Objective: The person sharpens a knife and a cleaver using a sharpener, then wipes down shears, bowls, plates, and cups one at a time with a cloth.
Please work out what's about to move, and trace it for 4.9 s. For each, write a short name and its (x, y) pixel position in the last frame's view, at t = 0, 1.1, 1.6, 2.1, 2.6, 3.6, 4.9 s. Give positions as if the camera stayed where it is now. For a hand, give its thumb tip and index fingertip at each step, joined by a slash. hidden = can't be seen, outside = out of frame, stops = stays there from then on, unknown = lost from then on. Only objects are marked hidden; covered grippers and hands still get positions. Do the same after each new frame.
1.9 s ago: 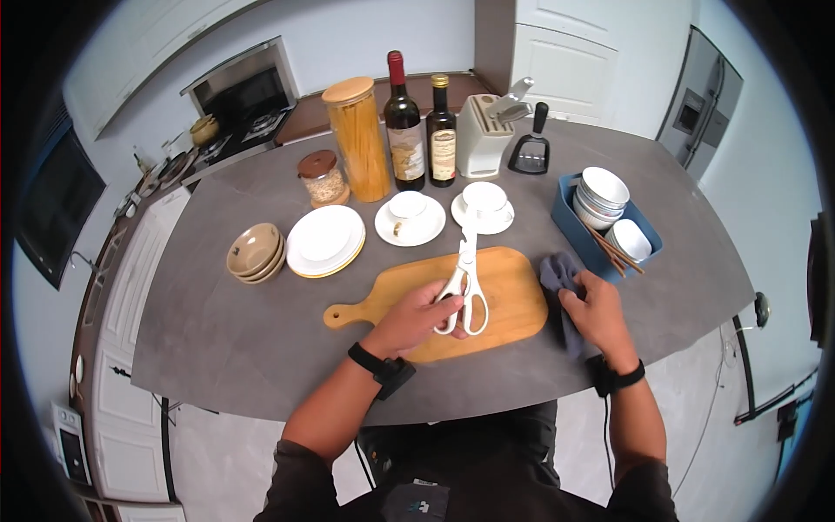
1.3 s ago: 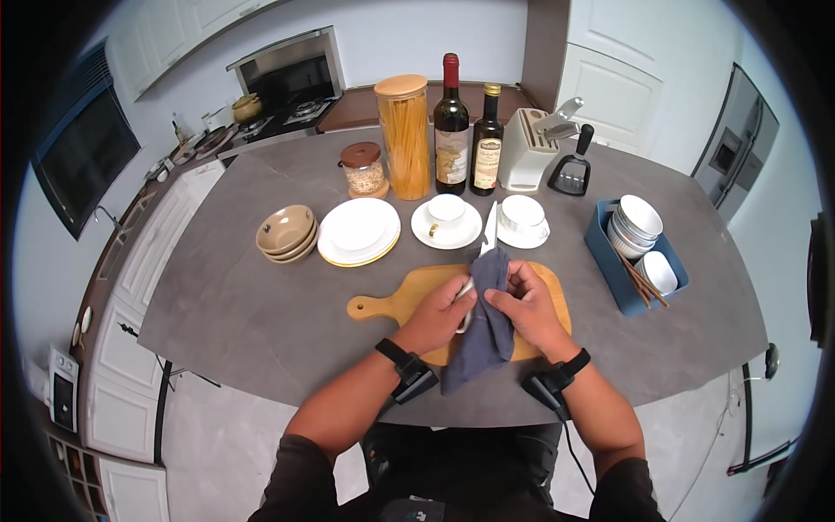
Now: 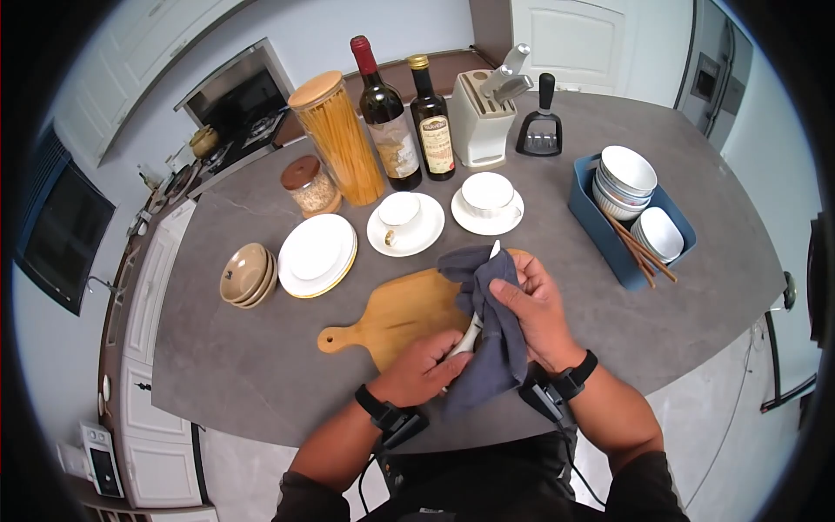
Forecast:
white kitchen shears: (474, 326) (451, 291) (458, 293) (465, 320) (486, 257) (413, 310) (433, 305)
blue-gray cloth: (492, 320) (474, 344) (460, 336) (479, 348) (466, 344) (472, 339) (492, 320)
left hand: (468, 357)/(463, 359) (443, 322)/(447, 329) (450, 326)/(448, 333) (451, 332)/(457, 350) (452, 327)/(455, 327) (375, 289)/(410, 296) (422, 308)/(440, 289)
right hand: (499, 277)/(498, 265) (459, 314)/(454, 307) (486, 296)/(463, 287) (490, 303)/(468, 299) (464, 308)/(456, 314) (471, 300)/(458, 302) (511, 270)/(500, 263)

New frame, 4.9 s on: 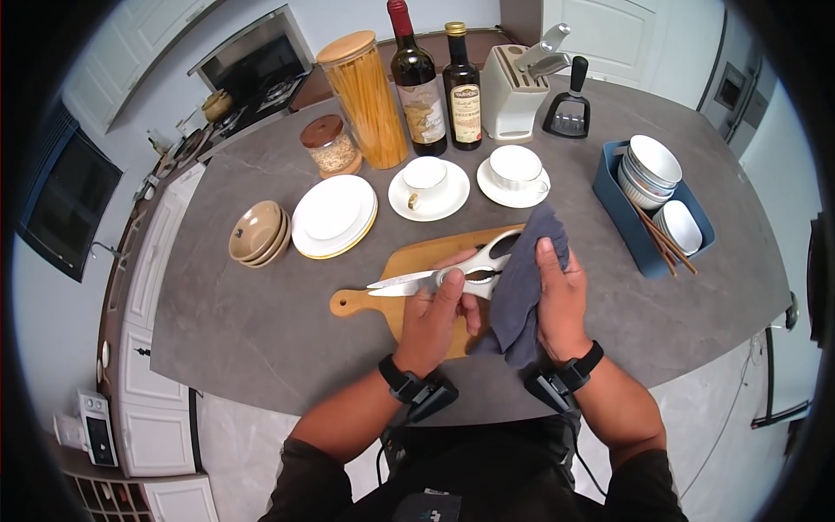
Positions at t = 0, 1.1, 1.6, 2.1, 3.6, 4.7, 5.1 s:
white kitchen shears: (462, 269) (451, 263) (456, 273) (434, 264) (429, 301) (465, 315) (470, 304)
blue-gray cloth: (521, 290) (508, 291) (500, 299) (498, 304) (481, 309) (483, 287) (491, 283)
left hand: (452, 270)/(469, 254) (439, 263)/(456, 242) (457, 275)/(468, 255) (426, 259)/(442, 238) (401, 248)/(433, 271) (447, 267)/(466, 256) (451, 268)/(470, 258)
right hand: (544, 240)/(532, 233) (513, 261)/(505, 260) (478, 309)/(490, 287) (506, 262)/(494, 264) (472, 306)/(464, 287) (479, 293)/(474, 281) (485, 281)/(484, 270)

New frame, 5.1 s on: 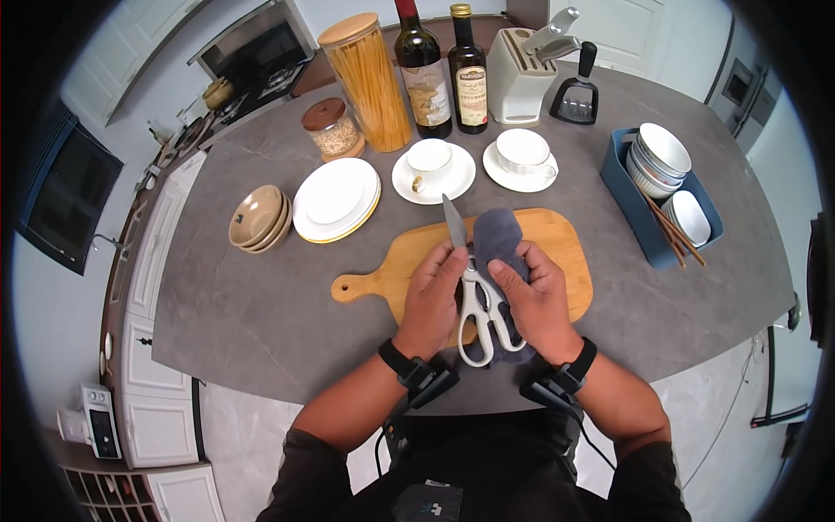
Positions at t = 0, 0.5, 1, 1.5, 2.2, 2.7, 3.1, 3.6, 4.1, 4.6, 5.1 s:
white kitchen shears: (476, 290) (445, 281) (445, 301) (483, 295) (494, 241) (472, 215) (437, 239) (439, 234) (432, 238) (467, 249) (478, 258)
blue-gray cloth: (498, 268) (482, 297) (471, 304) (507, 307) (527, 294) (506, 296) (477, 309) (490, 306) (636, 229) (589, 250) (589, 250)
left hand: (456, 252)/(476, 242) (418, 240)/(444, 226) (422, 243)/(455, 231) (455, 253)/(477, 240) (483, 268)/(497, 281) (456, 249)/(480, 271) (420, 241)/(448, 262) (424, 240)/(455, 249) (419, 236)/(445, 250) (455, 256)/(485, 267) (469, 275)/(502, 282)
right hand: (492, 265)/(491, 254) (483, 276)/(463, 261) (453, 322)/(461, 293) (488, 290)/(484, 271) (525, 238)/(508, 249) (514, 251)/(504, 253) (503, 254)/(488, 242) (509, 251)/(499, 245) (633, 184)/(639, 199) (552, 297)/(555, 253) (514, 267)/(515, 249)

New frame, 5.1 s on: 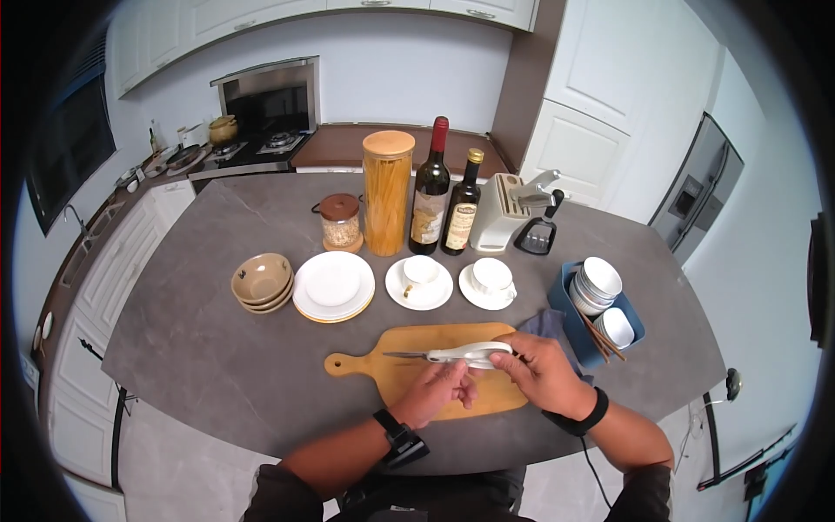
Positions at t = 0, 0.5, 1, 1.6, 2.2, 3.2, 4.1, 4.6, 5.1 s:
white kitchen shears: (457, 354) (565, 149) (530, 167) (522, 174) stops
blue-gray cloth: (548, 331) (548, 331) (548, 331) (548, 331) (548, 331) (560, 364) (560, 367) stops
tan ceramic bowl: (261, 278) (261, 278) (261, 278) (261, 278) (261, 278) (261, 278) (261, 277) (245, 254) (399, 336)
left hand: (457, 364)/(477, 371) (459, 364)/(458, 373) (455, 362)/(455, 370) (454, 362)/(454, 372) (414, 334)/(419, 347) (240, 288)/(245, 303) (249, 290)/(248, 301) (235, 276)/(246, 277) (376, 331)/(383, 320)
right hand: (498, 357)/(498, 346) (587, 145)/(589, 140) (544, 152)/(546, 149) (557, 162)/(554, 147) (548, 377)/(555, 356) (546, 342)/(538, 342) (548, 357)/(549, 350) (547, 358)/(548, 351) (569, 343)/(569, 338)

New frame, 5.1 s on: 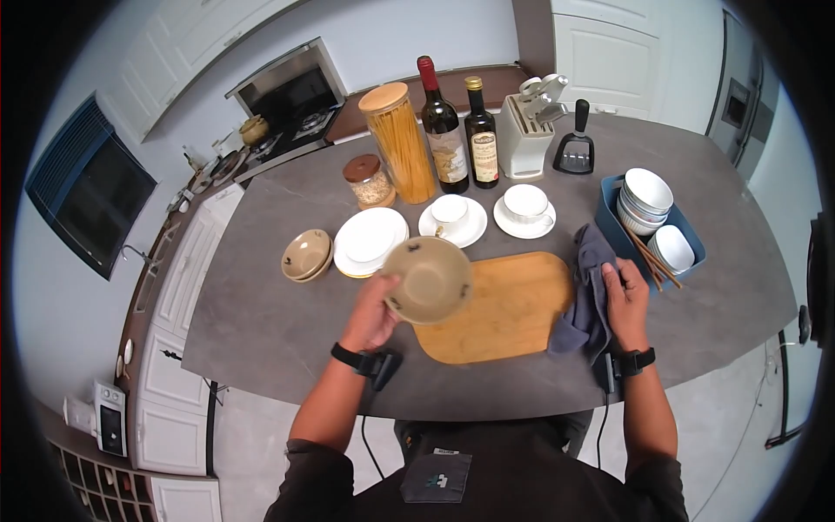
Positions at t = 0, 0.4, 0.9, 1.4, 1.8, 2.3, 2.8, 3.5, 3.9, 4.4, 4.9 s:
blue-gray cloth: (586, 295) (572, 289) (525, 280) (515, 269) (517, 266) (510, 281) (518, 294) (508, 301) stops
tan ceramic bowl: (427, 279) (484, 286) (484, 286) (477, 286) (481, 290) (476, 283) stops
left hand: (392, 277)/(403, 265) (462, 290)/(465, 270) (470, 293)/(469, 260) (464, 287)/(468, 259) (456, 277)/(465, 261) (453, 272)/(463, 256) (454, 283)/(453, 251) (429, 256)/(456, 256) stops
right hand: (608, 268)/(608, 263) (588, 252)/(592, 243) (509, 288)/(507, 273) (498, 316)/(482, 304) (538, 277)/(528, 269) (515, 282)/(521, 265) (511, 289)/(521, 260) (506, 292)/(511, 267) stops

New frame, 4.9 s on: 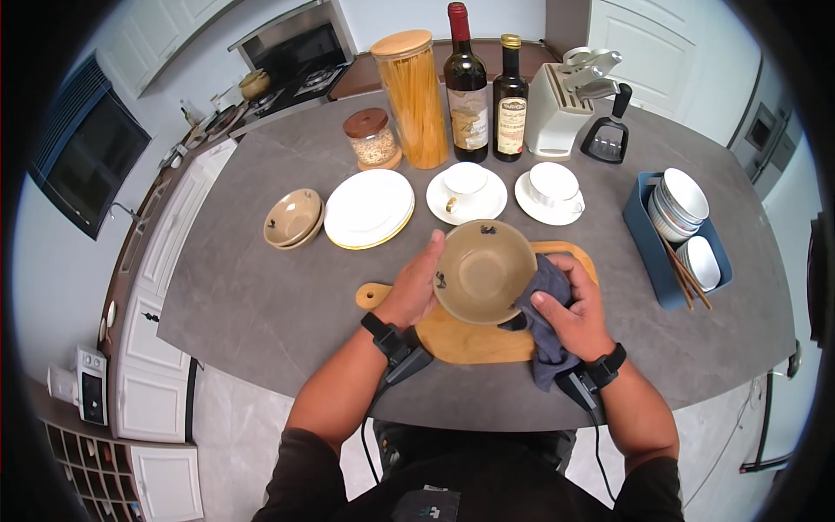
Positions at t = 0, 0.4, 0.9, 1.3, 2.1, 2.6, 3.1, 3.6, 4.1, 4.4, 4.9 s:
blue-gray cloth: (548, 315) (548, 312) (544, 313) (541, 318) (536, 315) (539, 317) (548, 306) (541, 278) (544, 324) (546, 319) (554, 322)
tan ceramic bowl: (485, 271) (483, 279) (477, 295) (478, 298) (480, 263) (486, 265) (486, 270) (492, 277) (501, 269) (489, 253) (512, 285)
left hand: (434, 231)/(472, 239) (437, 234)/(475, 242) (441, 237)/(477, 255) (444, 239)/(476, 254) (436, 232)/(471, 232) (430, 235)/(476, 237) (452, 278)/(475, 230) (494, 313)/(493, 232) (500, 310)/(490, 230) (488, 295)/(472, 226) (492, 300)/(497, 249)
right hand: (535, 296)/(542, 265) (538, 294)/(538, 258) (519, 323)/(518, 288) (521, 313)/(519, 280) (538, 284)/(534, 266) (538, 281)/(535, 263) (558, 276)/(558, 262) (516, 310)/(506, 286) (519, 312)/(515, 303) (550, 270)/(547, 272) (543, 275)/(555, 273)

